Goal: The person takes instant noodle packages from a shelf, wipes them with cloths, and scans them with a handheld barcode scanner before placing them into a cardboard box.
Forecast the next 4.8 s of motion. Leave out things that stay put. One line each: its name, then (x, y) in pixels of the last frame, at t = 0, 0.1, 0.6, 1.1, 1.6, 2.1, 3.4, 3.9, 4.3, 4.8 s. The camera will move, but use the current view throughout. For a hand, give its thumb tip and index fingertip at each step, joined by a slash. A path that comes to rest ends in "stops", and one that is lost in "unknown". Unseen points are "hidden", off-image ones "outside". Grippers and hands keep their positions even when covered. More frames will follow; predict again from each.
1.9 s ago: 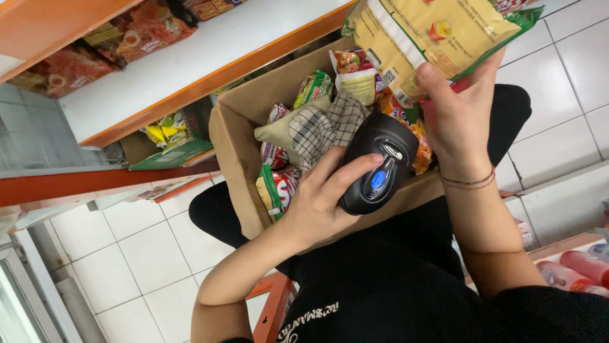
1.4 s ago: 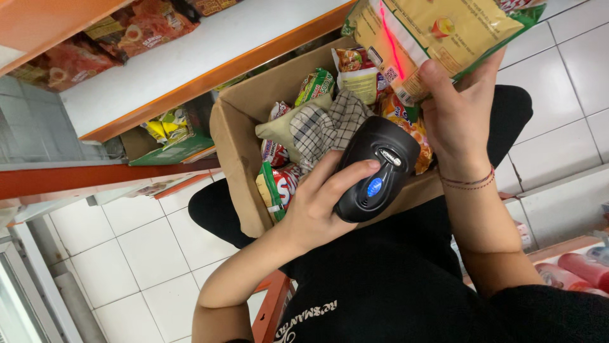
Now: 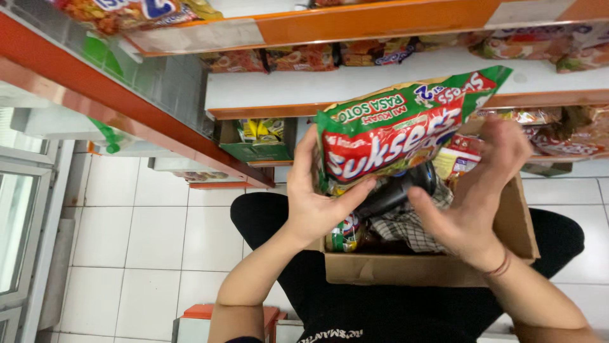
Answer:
black handheld barcode scanner: (398, 191) (398, 191) (398, 191) (398, 191) (398, 191) (398, 191) (398, 191) (398, 174) (396, 173) (415, 174)
green and red Sukses's noodle pack: (400, 129) (384, 124) outside outside outside outside outside stops
yellow Mie Sedaap noodle pack: (467, 210) (467, 210) (467, 210) (467, 210) (467, 210) (467, 210) (467, 210) (467, 210) (449, 217) (456, 206)
left hand: (374, 179)/(324, 117) (350, 183)/(307, 114) outside outside outside outside (311, 73)/(315, 27) (384, 205)/(386, 171) (377, 205)/(379, 167) (394, 209)/(397, 169)
right hand: (404, 193)/(481, 120) (395, 163)/(475, 70) outside outside outside outside (441, 22)/outside (464, 149)/(464, 130) (439, 218)/(428, 188) (465, 212)/(461, 198)

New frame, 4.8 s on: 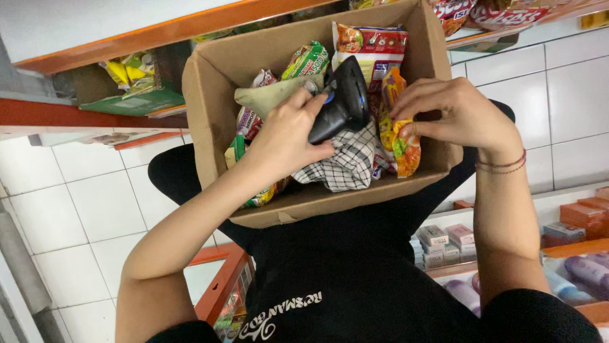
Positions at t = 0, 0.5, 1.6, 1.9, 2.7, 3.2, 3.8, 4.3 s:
black handheld barcode scanner: (340, 102) (396, 129) (385, 144) stops
yellow Mie Sedaap noodle pack: (398, 124) (495, 110) (416, 82) (608, 10) hidden hidden hidden hidden
left hand: (327, 148)/(321, 96) (386, 160)/(381, 115) (334, 89)/(329, 21) (351, 59)/(353, 35) outside unknown
right hand: (405, 134)/(399, 118) (551, 86)/(542, 73) (396, 150)/(418, 78) (490, 90)/(557, 18) outside unknown

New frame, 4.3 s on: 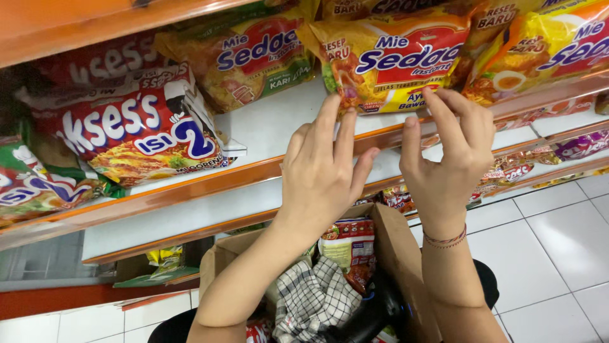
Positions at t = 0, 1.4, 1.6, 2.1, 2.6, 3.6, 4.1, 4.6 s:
green and red Sukses's noodle pack: (300, 250) (300, 250) (293, 258) (302, 268) (322, 249) (341, 291) (360, 262) (348, 281)
olive green cloth: hidden hidden (289, 285) (274, 300) (254, 328) (248, 329) (280, 316) (265, 314)
left hand: (372, 151)/(347, 111) (289, 283)/(283, 255) (301, 311)/(298, 296) (278, 314)/(283, 281) (255, 331)/(254, 326) outside/(259, 300) (308, 330)/(301, 281) (308, 313)/(304, 292)
right hand: (416, 119)/(426, 96) (320, 265)/(311, 241) (311, 264)/(290, 248) (307, 261)/(289, 259) (348, 274)/(342, 237) (326, 320)/(328, 262) (344, 282)/(357, 250) (327, 295)/(326, 257)

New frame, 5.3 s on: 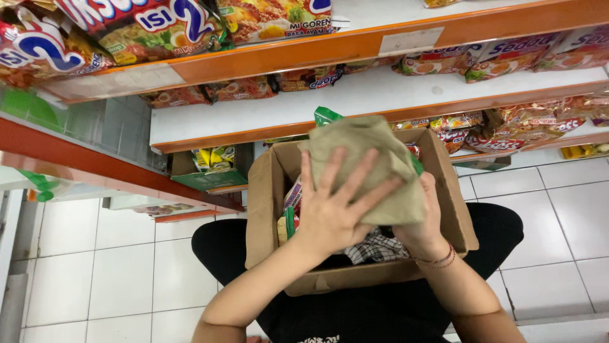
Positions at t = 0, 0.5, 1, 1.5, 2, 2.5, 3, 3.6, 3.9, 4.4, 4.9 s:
green and red Sukses's noodle pack: (390, 162) (412, 134) (364, 160) (413, 159) (422, 180) (401, 146) (455, 165) (468, 181) (452, 184) (440, 202) (433, 153)
olive green cloth: (366, 170) (358, 211) (314, 181) (377, 212) (368, 189) (378, 197) (334, 178) (323, 197) stops
black and white checkered cloth: (376, 249) (376, 249) (376, 249) (376, 249) (376, 249) (376, 249) (376, 249) (370, 216) (370, 184) (399, 176) (396, 169)
left hand: (378, 213)/(394, 169) (368, 224)/(392, 215) (356, 220)/(335, 177) (383, 258)/(408, 253) (404, 229)/(409, 183) (394, 230)/(421, 220) (329, 197)/(328, 169) (338, 228)/(360, 214) (329, 210)/(316, 183) (415, 196)/(403, 149) (406, 185)/(406, 152)
right hand: (410, 176)/(390, 160) (498, 145)/(450, 116) (436, 139)/(400, 120) (451, 171)/(418, 145) (436, 178)/(400, 153) (451, 159)/(412, 143) (525, 152)/(493, 137) (542, 174)/(499, 153) (530, 175)/(485, 152) (447, 179)/(411, 159) (474, 150)/(408, 135)

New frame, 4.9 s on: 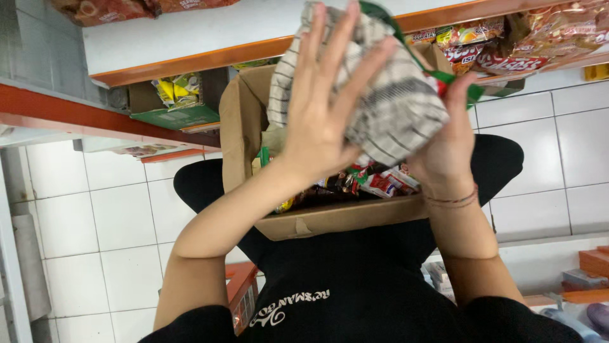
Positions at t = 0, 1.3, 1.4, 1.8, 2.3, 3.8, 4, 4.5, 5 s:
black handheld barcode scanner: (381, 161) (381, 161) (381, 161) (381, 161) (381, 161) (381, 161) (381, 161) (381, 161) (413, 133)
green and red Sukses's noodle pack: (428, 76) (377, 118) (384, 109) (391, 99) hidden (437, 90) (432, 88) (447, 103) (520, 107)
black and white checkered cloth: (362, 88) (303, 169) (313, 175) (339, 159) (382, 134) (319, 136) stops
left hand: (392, 120)/(391, 72) (287, 180)/(306, 141) (349, 225)/(338, 233) (368, 173)/(395, 173) (423, 161)/(435, 106) (366, 184)/(363, 103) (376, 134)/(366, 79) (370, 95)/(376, 41) (390, 163)/(396, 124)
right hand: (481, 70)/(399, 53) (426, 110)/(393, 64) (461, 115)/(408, 71) (428, 121)/(398, 78) (415, 128)/(402, 93) (526, 116)/(495, 69) (517, 122)/(488, 83) (531, 142)/(479, 98) (538, 124)/(546, 90)

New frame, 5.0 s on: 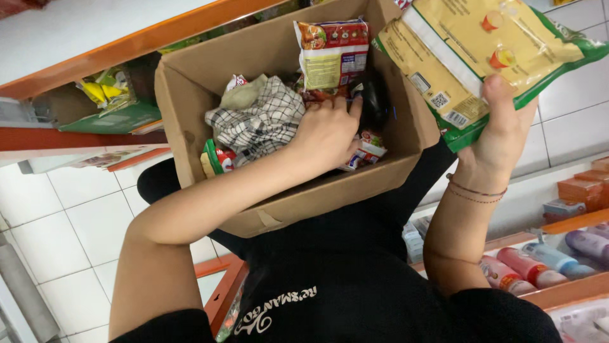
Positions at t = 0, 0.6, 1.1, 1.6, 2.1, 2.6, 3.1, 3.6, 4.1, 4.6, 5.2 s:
black handheld barcode scanner: (369, 107) (359, 118) (383, 176) (331, 114) (336, 131) stops
green and red Sukses's noodle pack: (476, 62) (468, 56) (439, 50) (462, 53) (389, 43) (222, 72) outside hidden hidden hidden hidden
left hand: (353, 142)/(353, 99) (345, 175)/(342, 118) (362, 227)/(361, 167) (317, 162)/(306, 106) (363, 143)/(340, 66) (185, 158)/(97, 88) outside unknown
right hand: (495, 81)/(503, 37) (478, 71)/(496, 33) (439, 57)/(455, 25) (449, 62)/(486, 27) (390, 96)/(428, 39) (291, 131)/outside (12, 56)/outside unknown

